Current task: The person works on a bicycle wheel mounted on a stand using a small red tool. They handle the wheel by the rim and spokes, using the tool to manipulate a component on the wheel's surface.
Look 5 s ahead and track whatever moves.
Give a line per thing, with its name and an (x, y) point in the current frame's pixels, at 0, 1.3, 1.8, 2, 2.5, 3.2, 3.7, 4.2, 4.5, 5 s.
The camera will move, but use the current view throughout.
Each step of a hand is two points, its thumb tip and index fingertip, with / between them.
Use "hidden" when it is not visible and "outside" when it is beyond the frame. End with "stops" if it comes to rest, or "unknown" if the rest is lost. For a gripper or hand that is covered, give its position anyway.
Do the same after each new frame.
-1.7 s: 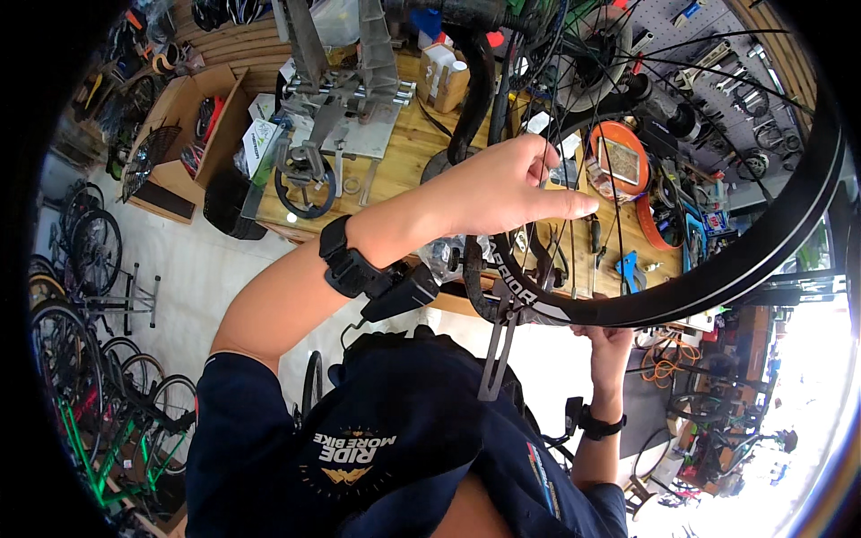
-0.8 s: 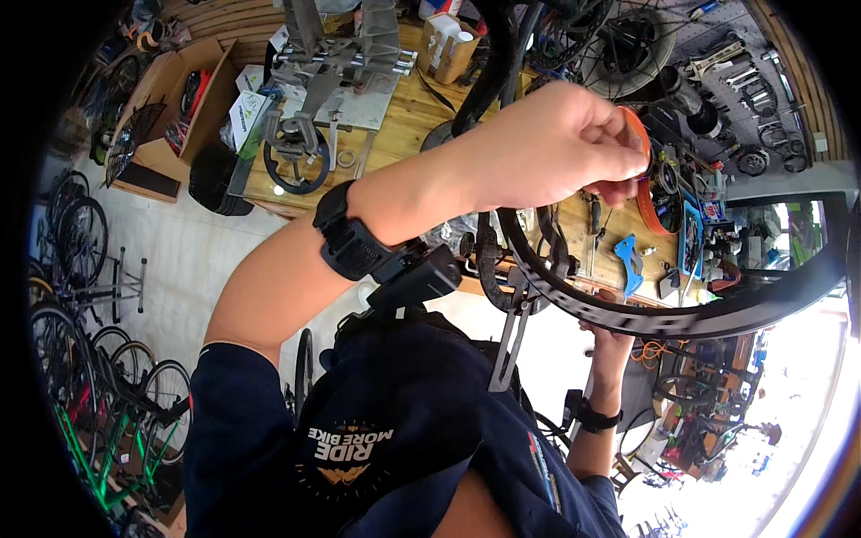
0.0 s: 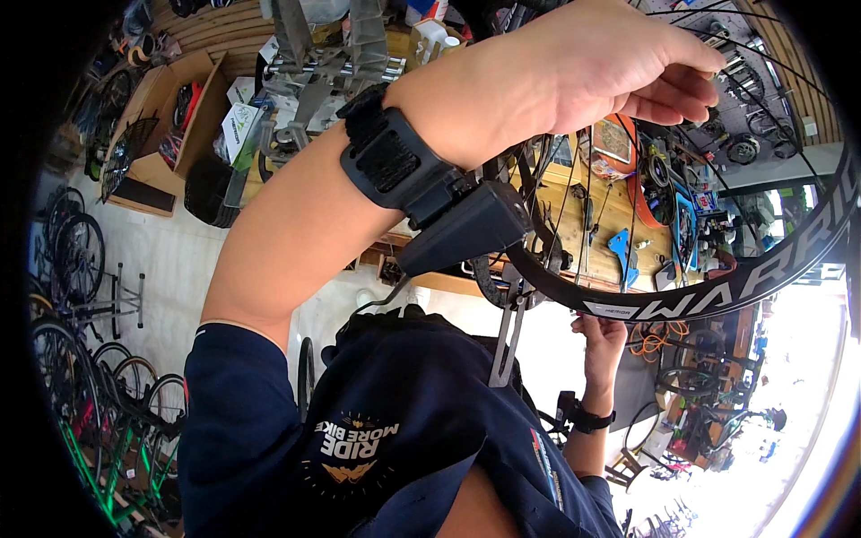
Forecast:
black bicycle wheel with white lettering: (673, 121) (654, 120) (657, 122) (659, 129) (656, 121) (655, 112) (653, 113) (659, 109) (658, 108) (660, 115)
small red spoke wrench: hidden hidden hidden hidden (553, 220) (549, 218) (545, 213) (532, 212) stops
left hand: (719, 47)/(715, 102) (580, 177)/(553, 122) (538, 123)/(523, 91) (581, 154)/(538, 123) (558, 188)/(537, 163) (550, 183)/(530, 157) (552, 185)/(531, 155) (550, 185)/(534, 157) (552, 167)/(532, 151) (552, 161)/(532, 154)
right hand: (587, 314)/(585, 312) (580, 310)/(576, 309) (585, 316)/(584, 310) (615, 304)/(624, 282) (556, 224)/(551, 204) (534, 226)/(540, 210) (527, 223)/(538, 210) (515, 224)/(532, 206) (516, 214)/(539, 212) (511, 218)/(533, 225)

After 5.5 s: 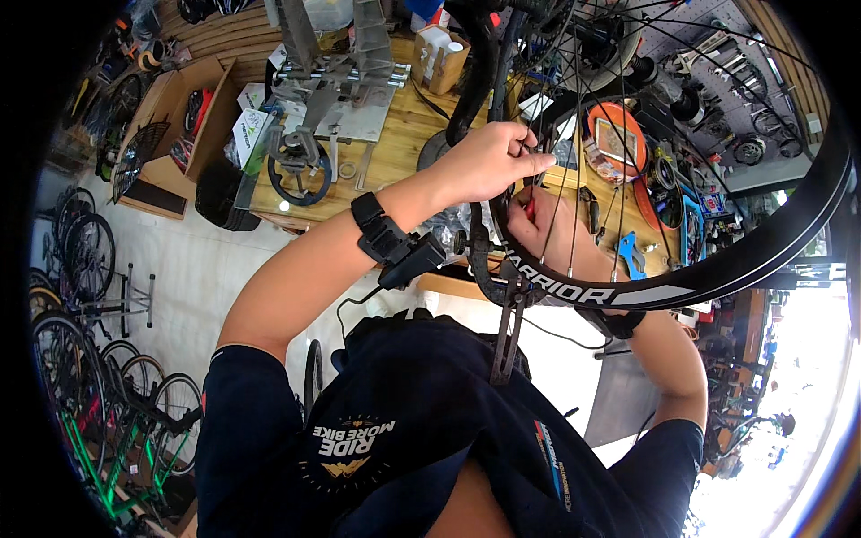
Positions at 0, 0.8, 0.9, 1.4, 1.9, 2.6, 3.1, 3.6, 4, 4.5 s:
black bicycle wheel with white lettering: (654, 114) (663, 115) (663, 109) (671, 106) (682, 115) (673, 119) (706, 147) (713, 146) (756, 140) (719, 119)
small red spoke wrench: (527, 208) (527, 229) (527, 226) (527, 211) (532, 210) (540, 209) (532, 187) (527, 201) (518, 178) (506, 155)
left hand: (553, 163)/(533, 156) (551, 165)/(531, 155) (549, 164)/(529, 155) (541, 180)/(505, 174) (534, 210)/(510, 203) (558, 227)/(534, 220) (535, 211)/(526, 202) (525, 218)/(540, 209) (518, 200)/(522, 189) (508, 172)/(507, 160)
right hand: (518, 217)/(515, 209) (511, 212)/(525, 222) (504, 207)/(534, 218) (520, 220)/(519, 223) (549, 230)/(548, 198) (629, 233)/(629, 218) (626, 285)/(625, 264) (618, 322)/(646, 239) (558, 301)/(561, 269) (538, 289)/(544, 258)

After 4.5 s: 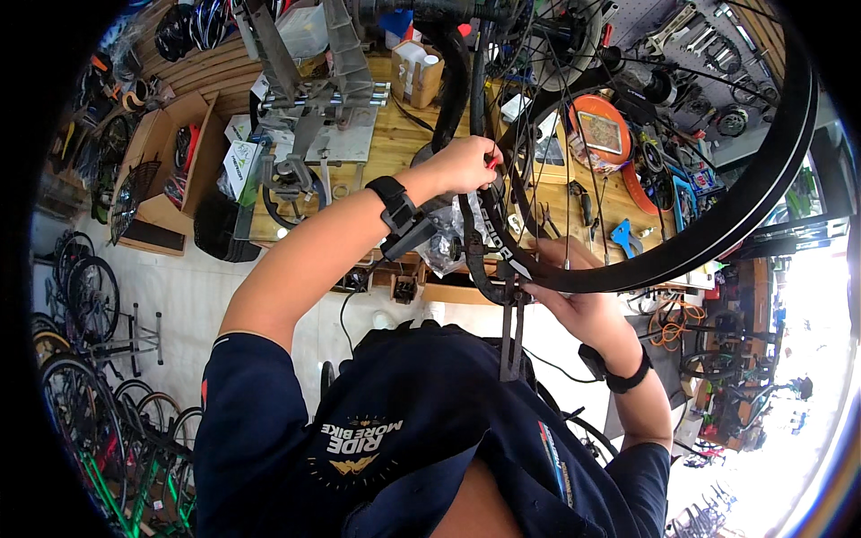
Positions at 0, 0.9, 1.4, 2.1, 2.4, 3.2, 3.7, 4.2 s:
black bicycle wheel with white lettering: (635, 108) (791, 150) (703, 197) (626, 172) (601, 163) (622, 137) stops
small red spoke wrench: (490, 160) (411, 229) hidden hidden hidden hidden hidden hidden
left hand: (494, 176)/(492, 165) (432, 236)/(431, 224) (445, 224)/(443, 250) (440, 228)/(437, 235) (432, 210)/(412, 236) (446, 229)/(438, 251) (467, 238)/(447, 258) (469, 243)/(452, 258)
right hand: (535, 284)/(536, 254) (584, 301)/(594, 283) (602, 290)/(605, 240) (578, 293)/(562, 232) (603, 248)/(583, 248) (532, 308)/(522, 297) (485, 298)/(477, 295) (528, 316)/(520, 313)

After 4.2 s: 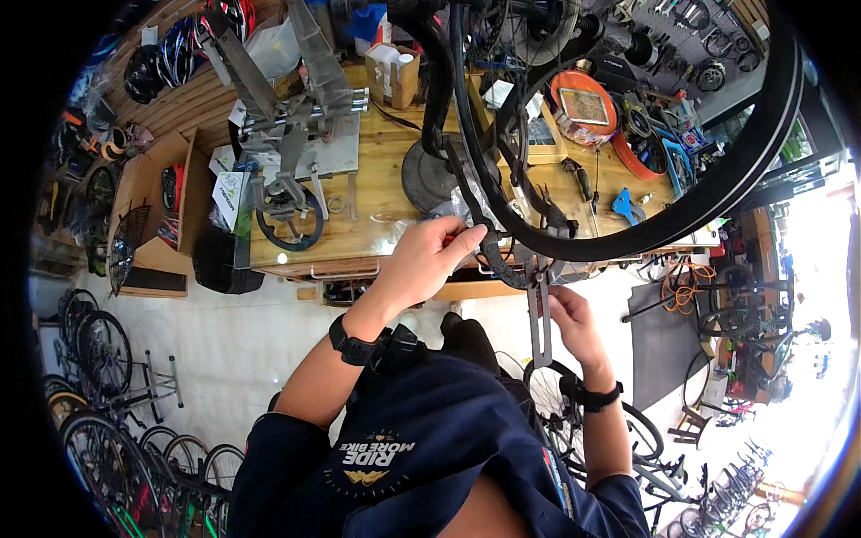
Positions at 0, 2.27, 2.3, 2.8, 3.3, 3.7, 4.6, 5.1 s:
black bicycle wheel with white lettering: (619, 87) (581, 72) (592, 77) (600, 80) (596, 72) (613, 55) (600, 19) (600, 19)
right hand: (547, 298)/(537, 297) (694, 215)/(707, 164) (652, 243)/(672, 192) (573, 265)/(586, 242) (573, 263)/(585, 243) (565, 267)/(581, 240) (540, 313)/(552, 290) (532, 303)/(546, 281)

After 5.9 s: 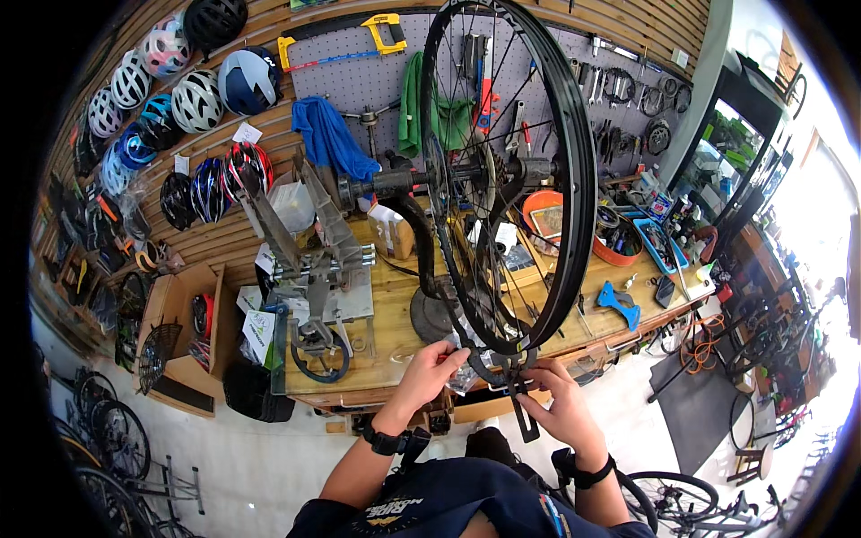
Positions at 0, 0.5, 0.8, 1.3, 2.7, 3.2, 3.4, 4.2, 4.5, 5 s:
black bicycle wheel with white lettering: (507, 175) (507, 175) (507, 175) (507, 175) (507, 175) (507, 175) (507, 175) (537, 213) (532, 215) (530, 216)
small red spoke wrench: hidden hidden hidden hidden hidden hidden hidden (461, 316) (446, 316) (441, 318)
left hand: (464, 352)/(459, 364) (465, 351)/(459, 364) (464, 352)/(460, 365) (465, 352)/(461, 364) (456, 347)/(458, 356) (459, 347)/(457, 353) (436, 337)/(438, 330) (466, 316)/(472, 307) (461, 317)/(461, 309) (455, 318)/(457, 309)
right hand: (522, 398)/(528, 376) (523, 400)/(528, 377) (525, 400)/(528, 377) (526, 398)/(527, 377) (539, 394)/(524, 377) (542, 394)/(527, 376) (546, 390)/(532, 374) (541, 338)/(538, 327) (580, 314)/(555, 311) (511, 363)/(513, 338)

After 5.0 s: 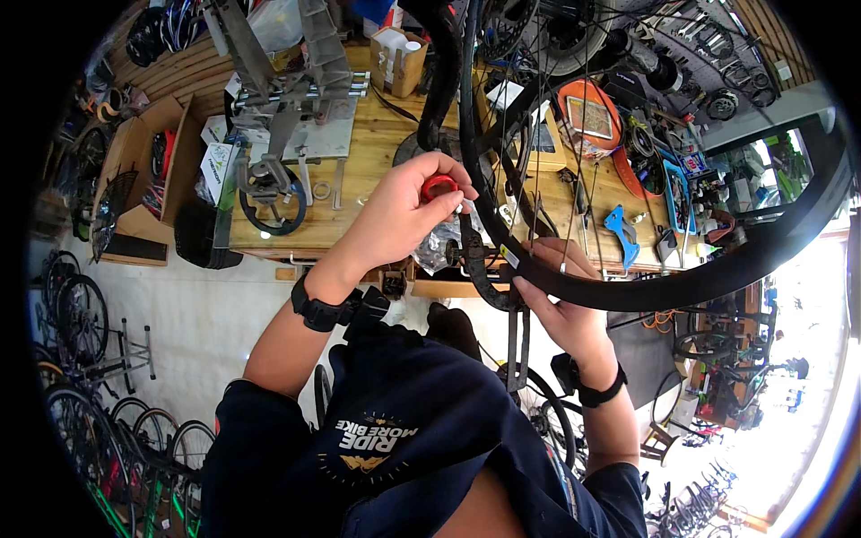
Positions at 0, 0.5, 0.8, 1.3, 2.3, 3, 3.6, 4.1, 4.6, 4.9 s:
black bicycle wheel with white lettering: (643, 110) (642, 109) (648, 113) (649, 110) (656, 112) (644, 93) (644, 97) (639, 94) stops
small red spoke wrench: (440, 191) (428, 198) (432, 191) (476, 198) (495, 201) (553, 217) (538, 215) (528, 210) (521, 200) (530, 203)
left hand: (461, 197)/(467, 185) (450, 204)/(457, 192) (450, 200)/(460, 182) (480, 217)/(488, 194) (506, 211)/(513, 201) (535, 152)/(493, 113) (538, 163)/(504, 154) (528, 172)/(510, 143) (530, 174)/(515, 149) (528, 176)/(514, 154)
right hand: (519, 284)/(533, 251) (568, 301)/(598, 270) (517, 286)/(536, 261) (523, 291)/(541, 261) (575, 295)/(571, 267) (547, 216)/(541, 202) (531, 217)/(523, 199) (528, 223)/(511, 200) (507, 221)/(514, 206) (517, 223)/(513, 210)

